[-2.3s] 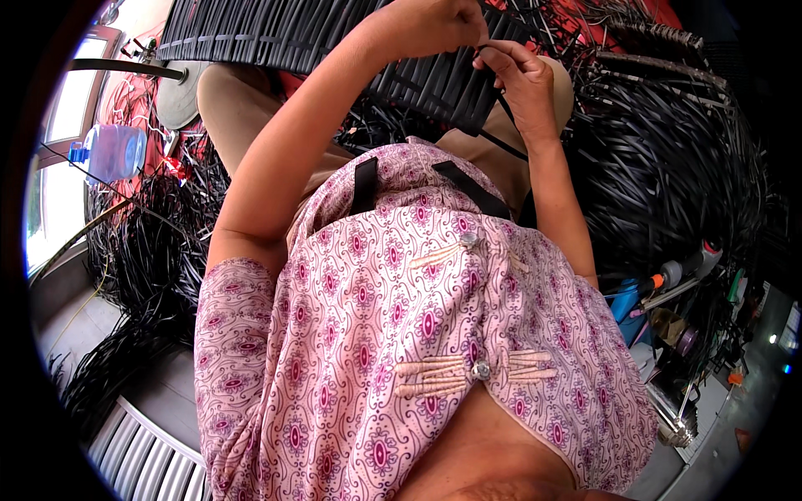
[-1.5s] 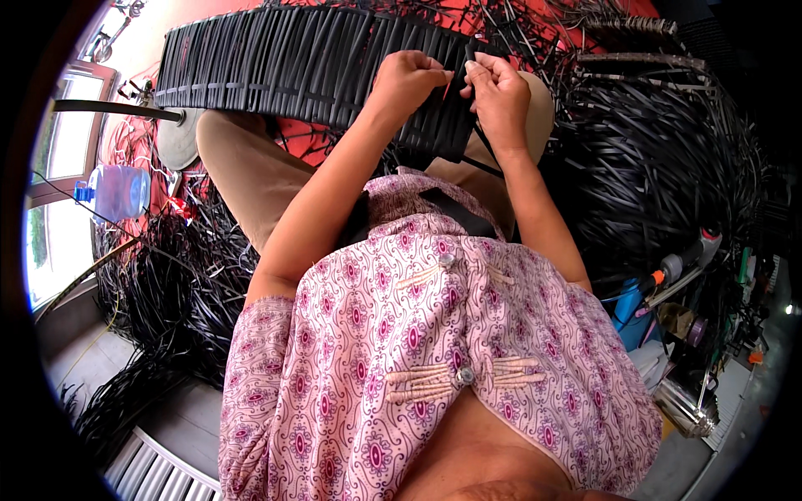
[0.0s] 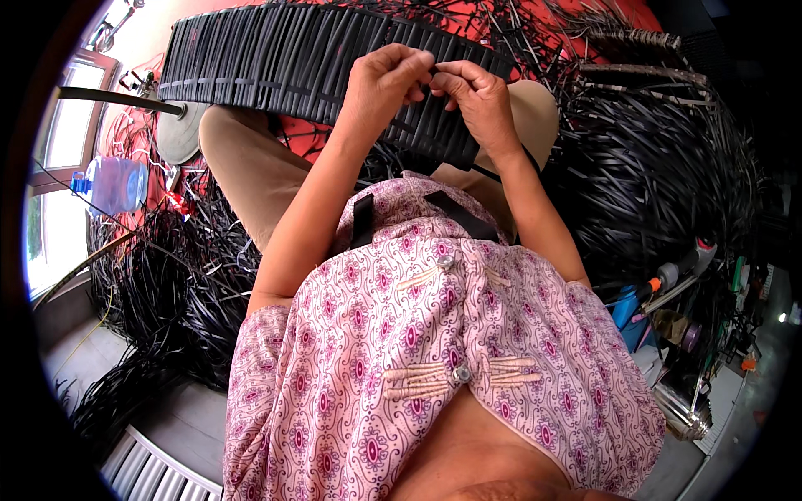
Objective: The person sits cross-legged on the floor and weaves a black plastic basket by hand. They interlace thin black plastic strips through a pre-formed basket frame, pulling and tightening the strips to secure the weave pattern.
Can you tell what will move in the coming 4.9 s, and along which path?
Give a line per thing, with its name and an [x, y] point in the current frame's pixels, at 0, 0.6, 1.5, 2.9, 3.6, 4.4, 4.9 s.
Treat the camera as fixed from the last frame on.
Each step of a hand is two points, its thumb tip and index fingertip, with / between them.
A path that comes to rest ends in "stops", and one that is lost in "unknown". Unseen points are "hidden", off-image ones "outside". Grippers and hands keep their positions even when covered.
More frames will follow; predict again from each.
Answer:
black woven basket panel: [328, 65] [327, 66] [320, 66] [329, 73] [323, 48] [320, 46] [326, 61]
thin black plastic weaving strip: [432, 70] [429, 62] [412, 68] [419, 45] [409, 40] [403, 43] [391, 37]
left hand: [426, 60]/[426, 64] [418, 63]/[407, 61] [405, 67]/[400, 74] [399, 52]/[392, 51] [402, 45]/[397, 42] [402, 32]/[394, 48] [382, 32]/[383, 38]
right hand: [438, 75]/[431, 70] [438, 64]/[436, 61] [419, 79]/[424, 65] [422, 47]/[416, 44] [411, 37]/[416, 29] [403, 49]/[406, 45] [398, 42]/[408, 29]

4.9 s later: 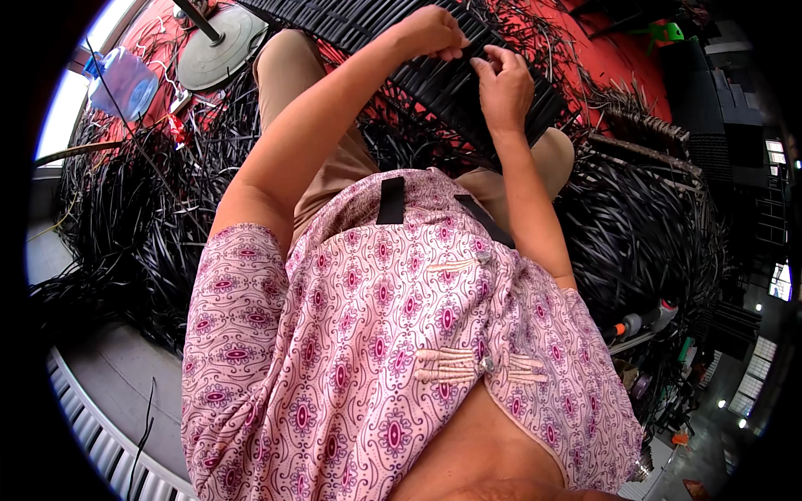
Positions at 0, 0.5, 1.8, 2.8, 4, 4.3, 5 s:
black woven basket panel: [407, 44] [422, 60] [420, 69] stops
thin black plastic weaving strip: [474, 50] [470, 37] [468, 39] [455, 33] [447, 45] [443, 45] [449, 49]
left hand: [469, 43]/[464, 48] [454, 30]/[444, 37] [430, 47]/[413, 45] [430, 45]/[417, 47] [435, 45]/[438, 45] [431, 37]/[426, 43] [433, 37]/[427, 44]
right hand: [479, 57]/[490, 50] [477, 40]/[470, 37] [471, 39]/[464, 37] [465, 37]/[463, 36] [449, 49]/[450, 47] [451, 47]/[454, 45] [455, 55]/[458, 46]

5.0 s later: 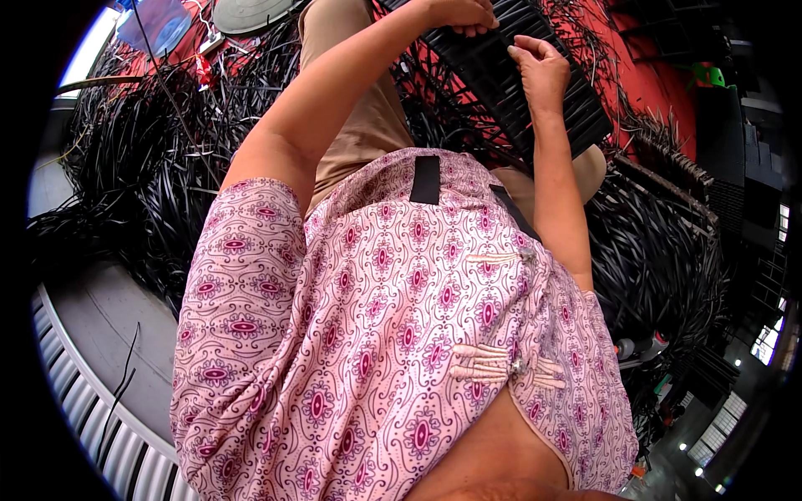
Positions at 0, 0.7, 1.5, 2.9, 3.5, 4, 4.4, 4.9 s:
black woven basket panel: [474, 53] [477, 39] [477, 47] [477, 45] [469, 34] [474, 26] [467, 21] [466, 28]
thin black plastic weaving strip: [506, 40] [495, 2] [508, 12] [509, 13] [503, 11] [514, 13] stops
left hand: [493, 24]/[484, 30] outside outside outside [428, 44]/[424, 45] [441, 52]/[434, 56] [433, 57]/[427, 56] [445, 72]/[442, 69]
right hand: [512, 47]/[516, 39] [499, 8]/outside [521, 11]/[510, 9] [520, 12]/[510, 9] [517, 9]/[506, 7] [527, 15]/[517, 12] stops

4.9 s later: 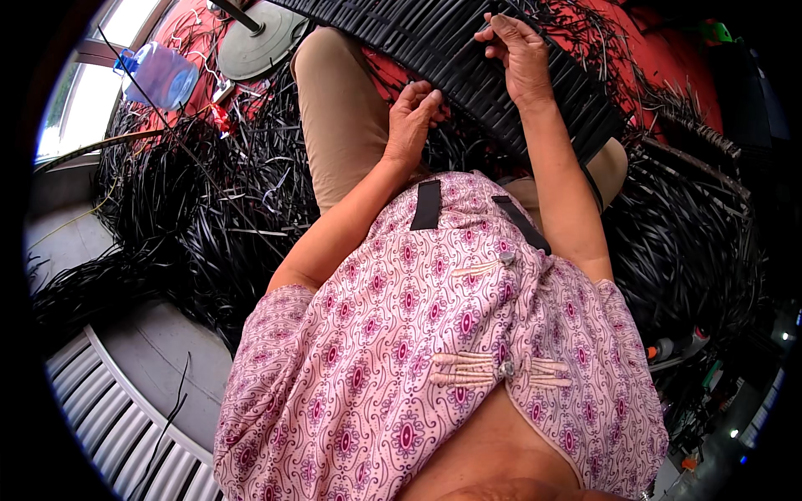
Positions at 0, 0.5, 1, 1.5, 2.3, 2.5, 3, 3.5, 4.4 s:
black woven basket panel: [445, 45] [454, 42] [454, 59] [455, 58] [460, 41] [458, 38] [458, 36] [453, 37] [465, 44]
thin black plastic weaving strip: [485, 21] [493, 21] [495, 23] [491, 19] [472, 31] [465, 30] [465, 20] outside outside
left hand: [438, 93]/[436, 90] [438, 39]/[436, 35] [458, 43]/[440, 36] [462, 34]/[453, 25] [462, 29]/[462, 25] [464, 23]/[466, 27] [449, 5]/[449, 8] outside [458, 10]/[452, 6]
right hand: [498, 19]/[485, 19] [505, 21]/[492, 18] [514, 22]/[501, 19] [505, 18]/[494, 17] [483, 30]/[479, 42] [469, 34]/[467, 39] [484, 22]/[491, 13] outside [489, 2]/[479, 0]

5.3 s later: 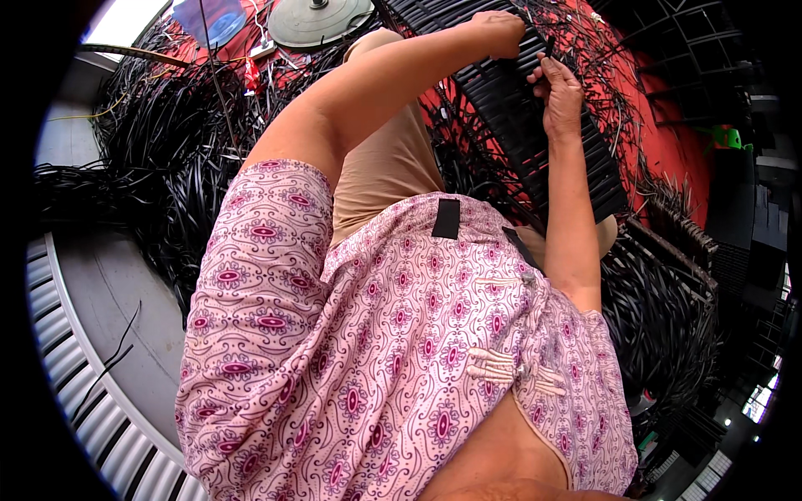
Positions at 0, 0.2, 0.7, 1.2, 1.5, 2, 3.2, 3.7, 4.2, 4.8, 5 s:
black woven basket panel: [514, 85] [508, 76] [500, 75] [497, 78] [498, 79] [495, 79] [507, 74] [508, 82] [504, 76] [509, 84] [506, 82]
thin black plastic weaving strip: [544, 53] [540, 54] [512, 56] [515, 54] [513, 55] [510, 60] [521, 23] [514, 32] [515, 31] [524, 36] [524, 36]
left hand: [503, 50]/[503, 48] [497, 48]/[497, 45] [506, 50]/[506, 48] [504, 50]/[519, 48] [505, 53]/[511, 52] [504, 47]/[505, 47] [497, 6]/[492, 12] [487, 38]/[477, 28] [470, 43]/[467, 36] [500, 47]/[490, 42] [495, 47]/[489, 39]
right hand: [544, 59]/[537, 55] [543, 58]/[540, 53] [518, 64]/[514, 57] [518, 64]/[514, 55] [521, 67]/[516, 56] [514, 64]/[514, 63] [527, 25]/[523, 22] [517, 33]/[515, 32] [516, 32]/[516, 33] [527, 36]/[525, 37] [525, 38]/[524, 37]

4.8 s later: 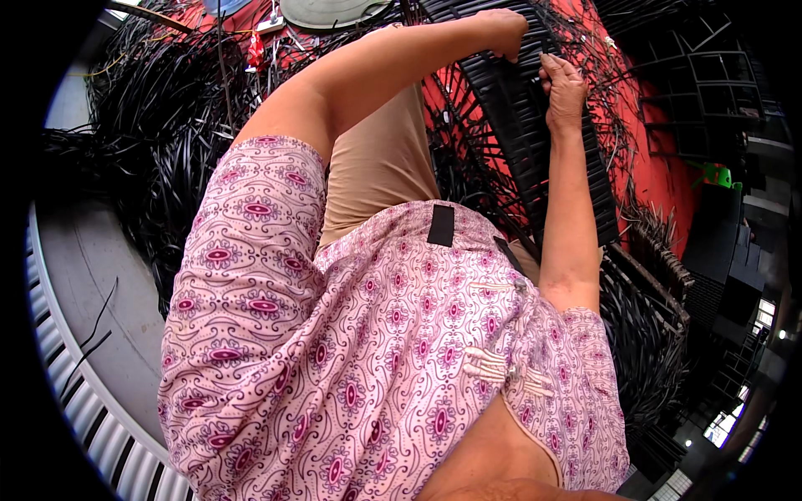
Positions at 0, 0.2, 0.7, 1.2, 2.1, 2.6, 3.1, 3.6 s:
black woven basket panel: [516, 98] [514, 95] [509, 88] [509, 85] [506, 73] [509, 80] [515, 76] [516, 82]
thin black plastic weaving strip: [540, 53] [540, 53] [530, 57] [516, 56] [522, 20] [523, 18] [532, 18] [533, 21]
left hand: [513, 59]/[504, 52] [509, 59]/[504, 49] [510, 53]/[506, 50] [516, 50]/[513, 52] [495, 21]/[487, 19] [500, 22]/[496, 17] [502, 34]/[499, 29] [507, 41]/[503, 30]
right hand: [544, 54]/[542, 54] [541, 55]/[541, 54] [531, 55]/[532, 61] [516, 57]/[515, 61] [525, 17]/[519, 17] [529, 18]/[523, 18] [536, 20]/[528, 17] [538, 23]/[534, 22]

